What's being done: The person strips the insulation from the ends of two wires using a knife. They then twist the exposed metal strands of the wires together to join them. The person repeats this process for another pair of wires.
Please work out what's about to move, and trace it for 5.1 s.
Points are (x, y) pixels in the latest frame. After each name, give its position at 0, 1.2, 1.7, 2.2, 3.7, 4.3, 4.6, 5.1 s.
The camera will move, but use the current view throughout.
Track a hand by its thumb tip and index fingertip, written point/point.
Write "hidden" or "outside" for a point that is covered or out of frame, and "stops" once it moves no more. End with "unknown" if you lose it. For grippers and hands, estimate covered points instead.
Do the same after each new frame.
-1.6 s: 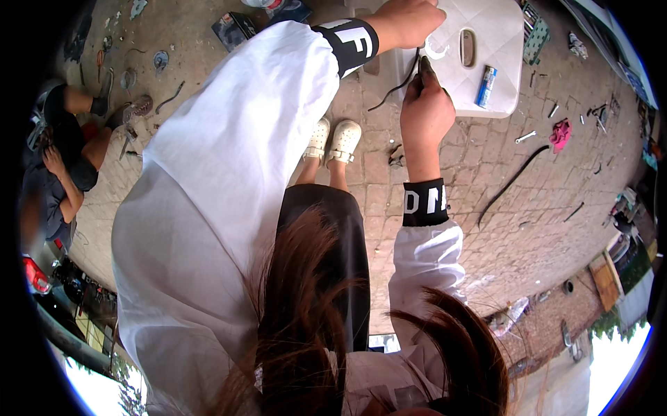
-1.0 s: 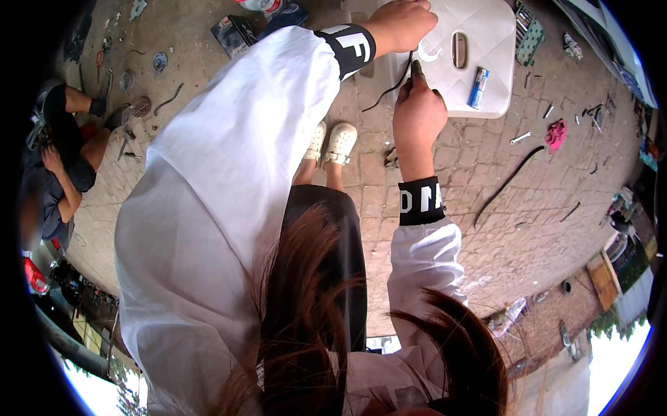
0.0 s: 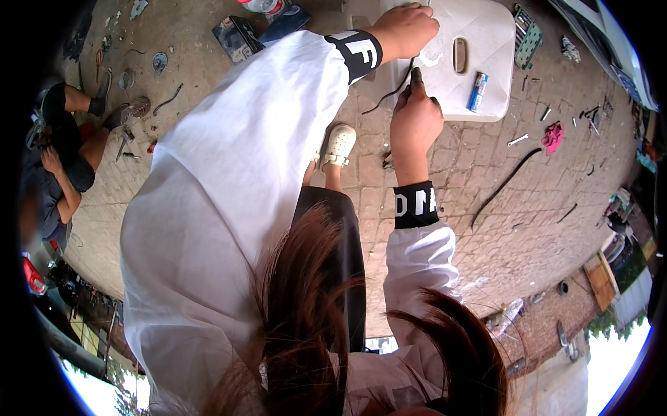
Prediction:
black sheathed cable with exposed wires: (409, 73) (406, 75) (407, 75) (408, 76) (407, 75) (406, 76) (407, 75) (411, 44)
slim metal utility knife: (413, 73) (409, 87) (412, 78) (413, 78) (410, 82) (408, 85) (407, 90) (450, 62)
left hand: (421, 32)/(424, 32) (417, 41)/(425, 34) (419, 35)/(425, 32) (421, 36)/(424, 33) (414, 39)/(420, 37) (414, 39)/(419, 38) (419, 38)/(424, 33) (412, 69)/(403, 44)
right hand: (407, 94)/(415, 74) (405, 107)/(415, 84) (407, 97)/(416, 77) (407, 96)/(417, 76) (404, 101)/(413, 81) (404, 104)/(411, 84) (403, 107)/(409, 88) (437, 84)/(450, 65)

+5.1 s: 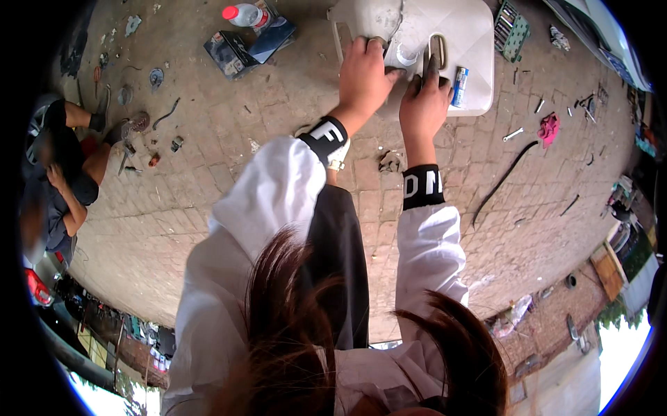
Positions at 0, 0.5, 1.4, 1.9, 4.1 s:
black sheathed cable with exposed wires: (389, 44) (391, 70) hidden hidden hidden
left hand: (392, 69)/(381, 45) (382, 82)/(378, 64) unknown
right hand: (418, 81)/(429, 61) (407, 60)/(406, 60) unknown

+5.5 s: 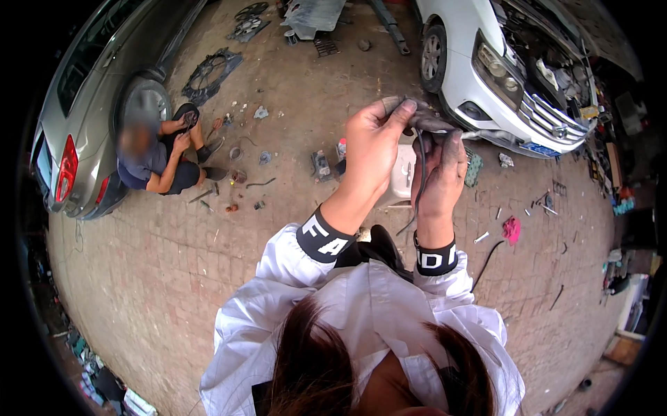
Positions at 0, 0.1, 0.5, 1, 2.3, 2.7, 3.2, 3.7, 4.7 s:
black sheathed cable with exposed wires: (443, 133) (441, 130) (437, 141) (422, 156) (465, 153) (450, 147) (437, 180) (445, 151) (444, 128)
strip of black cable insulation: (423, 166) (415, 155) (390, 125) (386, 134) hidden hidden hidden hidden hidden
left hand: (411, 105)/(417, 104) (406, 104)/(413, 104) (370, 88)/(374, 89) (360, 111)/(362, 115) (428, 214)/(452, 181) (423, 165)/(427, 167) (416, 189)/(421, 190) (404, 178)/(412, 177) (409, 148)/(423, 153)
right hand: (457, 131)/(429, 124) (454, 128)/(422, 131) (431, 144)/(416, 166) (425, 159)/(417, 174) (496, 141)/(497, 167) (501, 158)/(477, 131) (470, 144)/(451, 161) (486, 121)/(473, 135) (468, 105)/(462, 115)

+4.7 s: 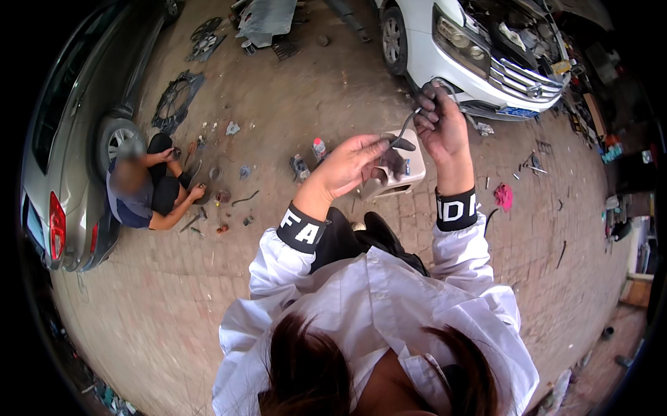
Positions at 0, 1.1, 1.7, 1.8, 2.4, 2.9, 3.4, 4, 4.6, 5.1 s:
black sheathed cable with exposed wires: (415, 112) (381, 185) (385, 159) (384, 161) (382, 162) (385, 163) stops
slim metal utility knife: hidden (390, 160) (390, 160) (390, 160) (390, 160) (405, 165) (396, 170) (396, 170) (392, 171) (388, 172)
left hand: (382, 140)/(397, 142) (382, 180)/(384, 182) (385, 155)/(386, 157) (385, 152)/(386, 154) (380, 167)/(383, 158) (388, 176)/(385, 159) stops
right hand: (436, 84)/(432, 95) (382, 192)/(381, 194) (388, 172)/(388, 174) (387, 172)/(390, 172) (390, 167)/(394, 165) (401, 169)/(404, 170) (395, 177)/(396, 179) (392, 175)/(394, 178) (387, 177)/(393, 181) (390, 179)/(390, 171)

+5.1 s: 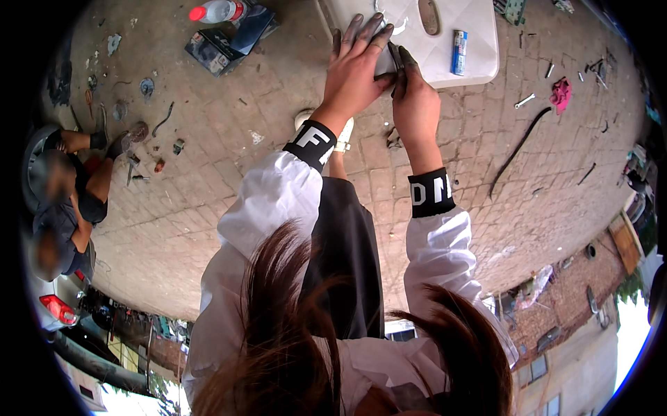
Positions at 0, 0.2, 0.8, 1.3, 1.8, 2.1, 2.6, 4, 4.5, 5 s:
slim metal utility knife: (398, 60) (397, 60) (397, 58) (396, 58) (397, 59) (396, 60) (397, 56) (399, 67) (400, 84) (425, 54)
left hand: (392, 75)/(391, 29) (391, 76)/(392, 30) (393, 76)/(391, 30) (390, 76)/(391, 31) (393, 74)/(393, 32) (395, 73)/(394, 32) (380, 58)/(393, 33) (391, 24)/(385, 8) (391, 29)/(385, 10) (390, 46)/(377, 36)
right hand: (402, 76)/(404, 53) (400, 78)/(401, 56) (404, 83)/(404, 55) (407, 83)/(403, 55) (408, 82)/(405, 59) (406, 84)/(407, 56) (402, 83)/(406, 51) (405, 96)/(407, 62) (403, 109)/(407, 85) (417, 70)/(434, 54)

